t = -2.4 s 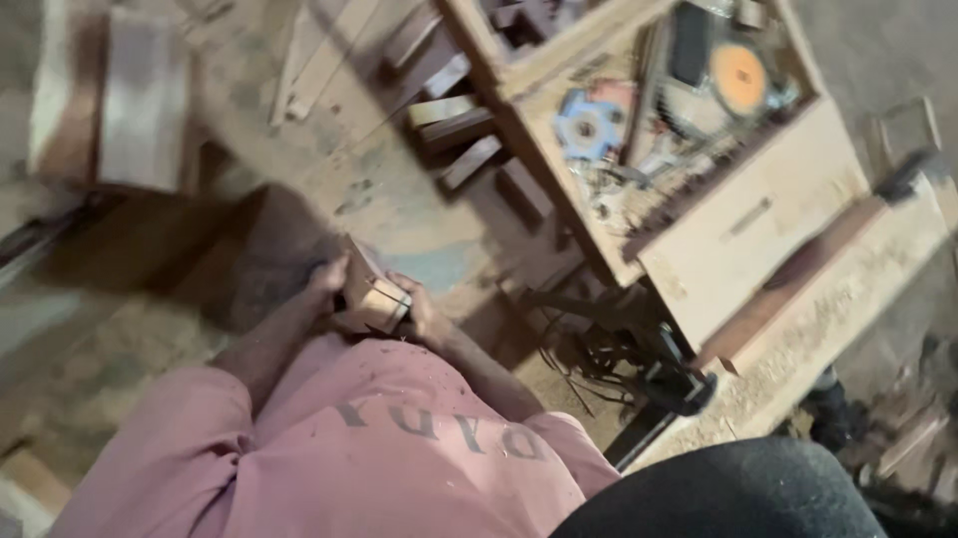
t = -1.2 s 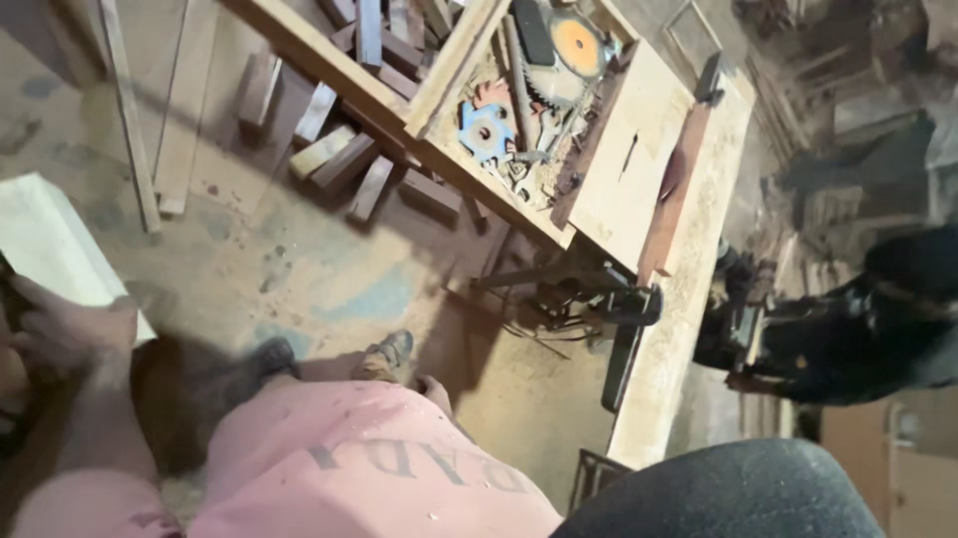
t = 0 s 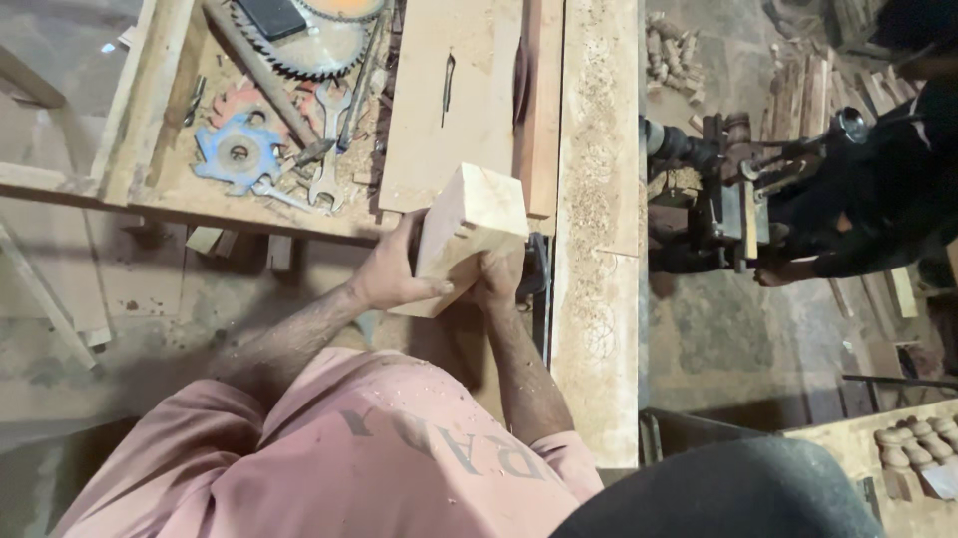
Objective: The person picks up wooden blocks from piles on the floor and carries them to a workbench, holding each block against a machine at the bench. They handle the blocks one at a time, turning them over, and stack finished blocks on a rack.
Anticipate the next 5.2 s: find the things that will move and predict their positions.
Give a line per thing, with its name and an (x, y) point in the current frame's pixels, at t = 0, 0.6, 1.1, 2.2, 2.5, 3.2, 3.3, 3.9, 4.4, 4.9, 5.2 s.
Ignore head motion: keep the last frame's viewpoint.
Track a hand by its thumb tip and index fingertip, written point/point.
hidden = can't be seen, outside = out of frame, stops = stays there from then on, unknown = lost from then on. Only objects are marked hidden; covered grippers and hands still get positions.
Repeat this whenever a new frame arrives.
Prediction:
pale cream wooden block: (461, 239) (495, 153) (473, 198) (551, 128) (548, 98) (558, 36) (557, 31) outside outside (538, 116) (552, 122)
left hand: (446, 290)/(427, 205) (463, 154)/(503, 142) (451, 143)/(484, 171) (555, 151)/(533, 103) (552, 120)/(527, 75) (556, 67)/(534, 25) (557, 62)/(535, 22) (569, 4)/outside outside (538, 118)/(531, 75) (566, 145)/(546, 103)
right hand: (489, 257)/(488, 211) (538, 158)/(572, 102) (469, 227)/(494, 177) (577, 120)/(569, 91) (569, 88)/(564, 65) (579, 33)/(567, 16) (579, 29)/(567, 11) outside outside (574, 90)/(582, 61) (578, 116)/(580, 84)

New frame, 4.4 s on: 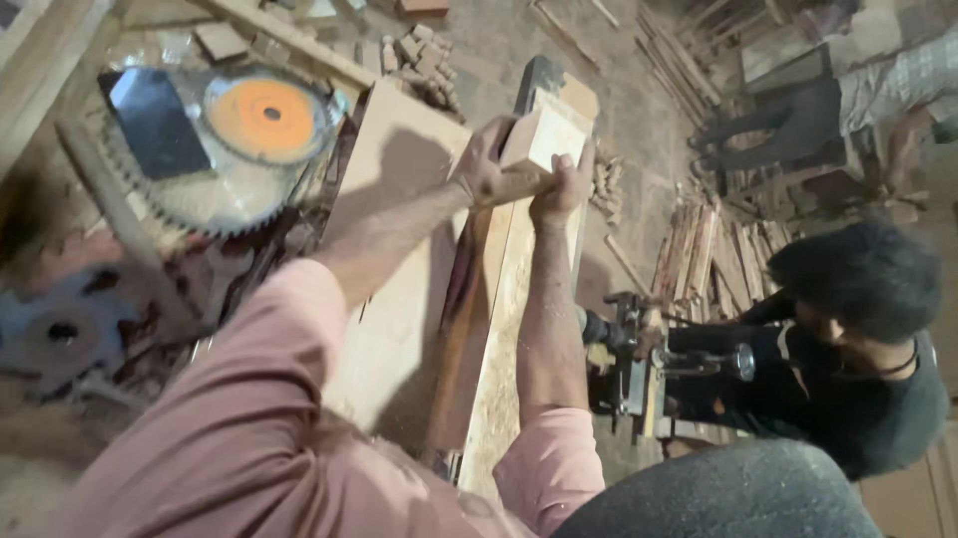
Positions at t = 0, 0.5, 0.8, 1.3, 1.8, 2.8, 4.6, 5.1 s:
pale cream wooden block: (542, 149) (470, 358) (482, 367) (491, 321) (506, 289) (526, 205) outside hidden
left hand: (543, 184)/(527, 128) (468, 376)/(470, 299) (493, 403)/(481, 336) (495, 358)/(477, 290) (506, 325)/(484, 254) (538, 232)/(516, 179) outside outside
right hand: (567, 162)/(562, 123) (512, 349)/(525, 302) (511, 377)/(518, 330) (515, 324)/(518, 289) (535, 303)/(537, 259) (557, 206)/(559, 168) outside outside

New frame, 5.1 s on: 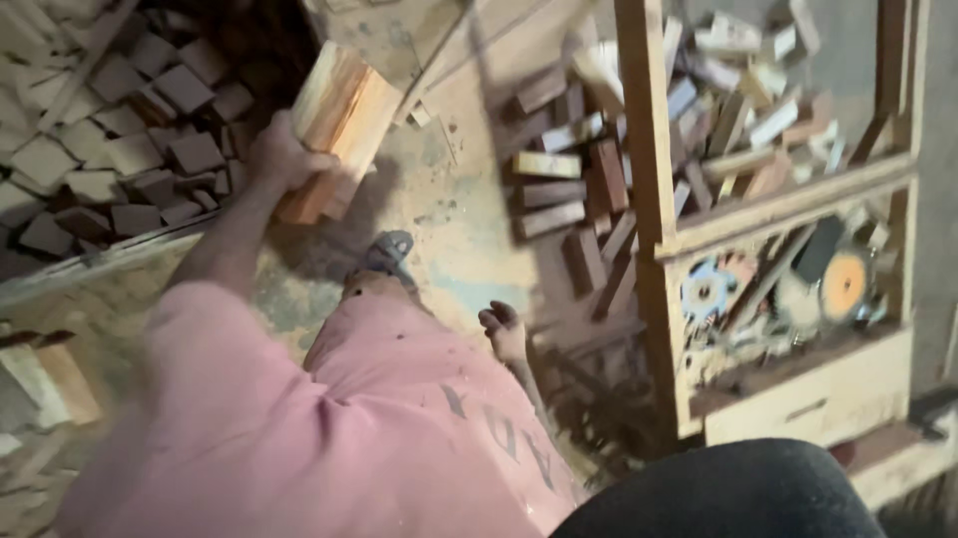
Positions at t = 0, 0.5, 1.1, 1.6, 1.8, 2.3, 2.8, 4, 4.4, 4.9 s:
orange-brown wooden block: (338, 131) (588, 348) (740, 500) outside outside outside (889, 537) (948, 513) outside outside
left hand: (342, 159)/(307, 111) (575, 326)/(620, 338) (683, 516)/(729, 449) (790, 536)/(846, 510) outside/(856, 530) outside/(850, 522) outside/(889, 508) (940, 533)/outside outside outside
right hand: (480, 296)/(488, 283) (608, 329)/(580, 291) outside/(763, 510) outside outside outside outside outside outside outside

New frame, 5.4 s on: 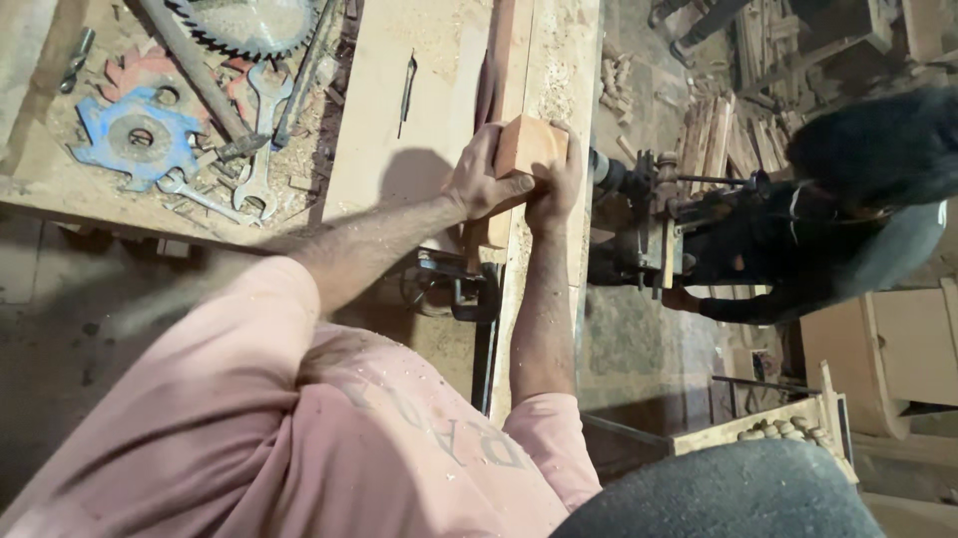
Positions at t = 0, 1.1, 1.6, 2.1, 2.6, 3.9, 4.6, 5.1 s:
orange-brown wooden block: (527, 157) (537, 75) (536, 32) outside (418, 45) hidden hidden hidden
left hand: (534, 189)/(515, 130) (540, 104)/(521, 51) (549, 57)/outside outside (443, 30)/outside outside outside outside
right hand: (557, 164)/(554, 125) (566, 74)/(558, 43) (563, 35)/(557, 7) outside (430, 102)/outside outside (52, 439)/(83, 415) (21, 430)/(52, 395)

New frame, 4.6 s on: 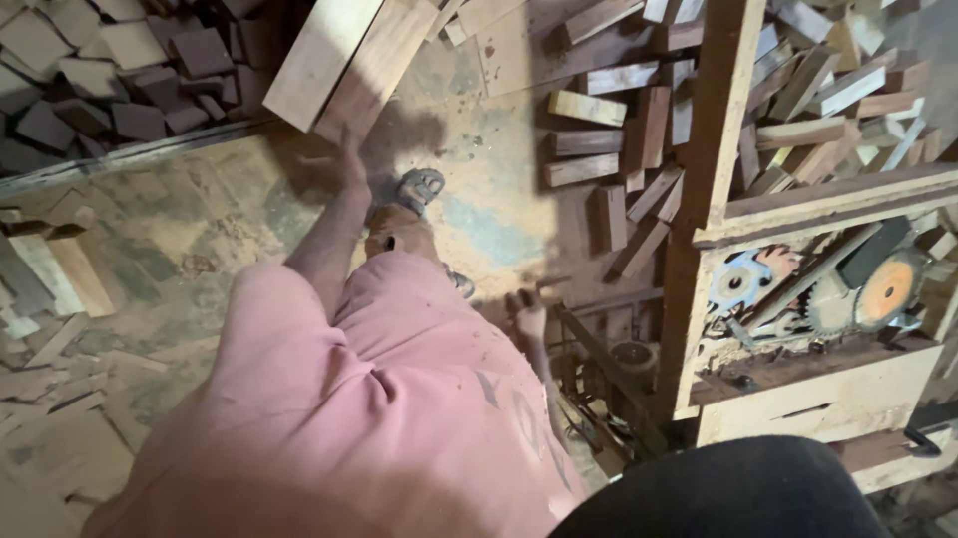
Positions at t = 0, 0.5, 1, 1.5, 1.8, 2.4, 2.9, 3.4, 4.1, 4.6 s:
tan knotty wooden block: (377, 69) (400, 101) (615, 330) outside outside outside outside outside outside outside
left hand: (351, 104)/(307, 114) (401, 127)/(367, 120) (548, 320)/(579, 272) (681, 500)/(730, 452) outside/(800, 513) outside/(812, 519) (801, 535)/(840, 499) (828, 526)/(866, 486) (858, 514)/(899, 484) (943, 521)/outside
right hand: (502, 277)/(510, 274) (507, 261)/(518, 251) (518, 329)/(594, 292) (704, 528)/(725, 482) outside outside outside/(851, 535) outside/(880, 530) outside/(917, 524) outside

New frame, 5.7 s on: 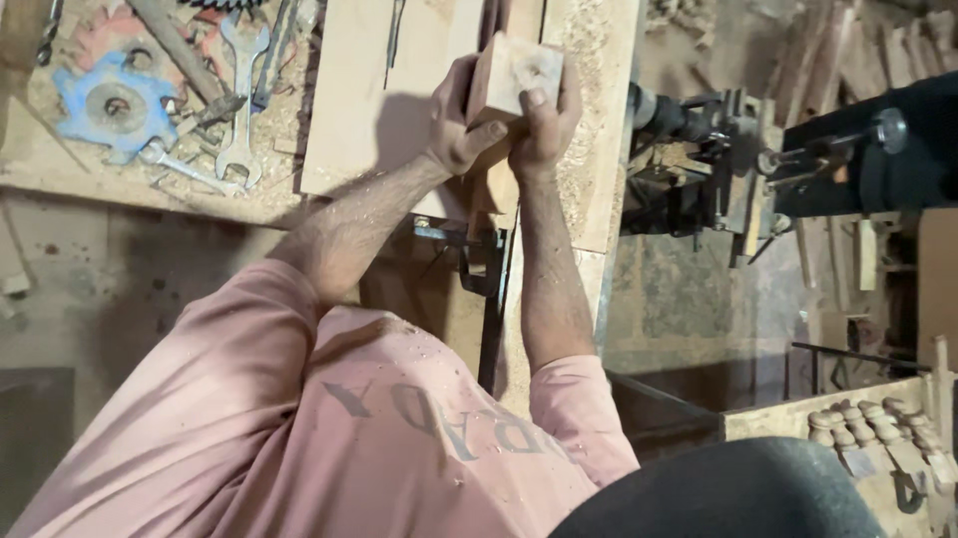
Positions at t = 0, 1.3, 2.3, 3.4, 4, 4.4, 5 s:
tan knotty wooden block: (513, 87) outside outside (127, 295) hidden hidden hidden
long whitish wooden block: hidden hidden hidden outside outside outside (279, 312)
left hand: (504, 129)/(489, 56) (531, 8)/outside outside outside outside outside (267, 369)/(238, 244)
right hand: (538, 96)/(543, 47) outside outside (104, 293)/(116, 295) (119, 432)/(135, 393) (11, 458)/outside (337, 292)/(342, 187)

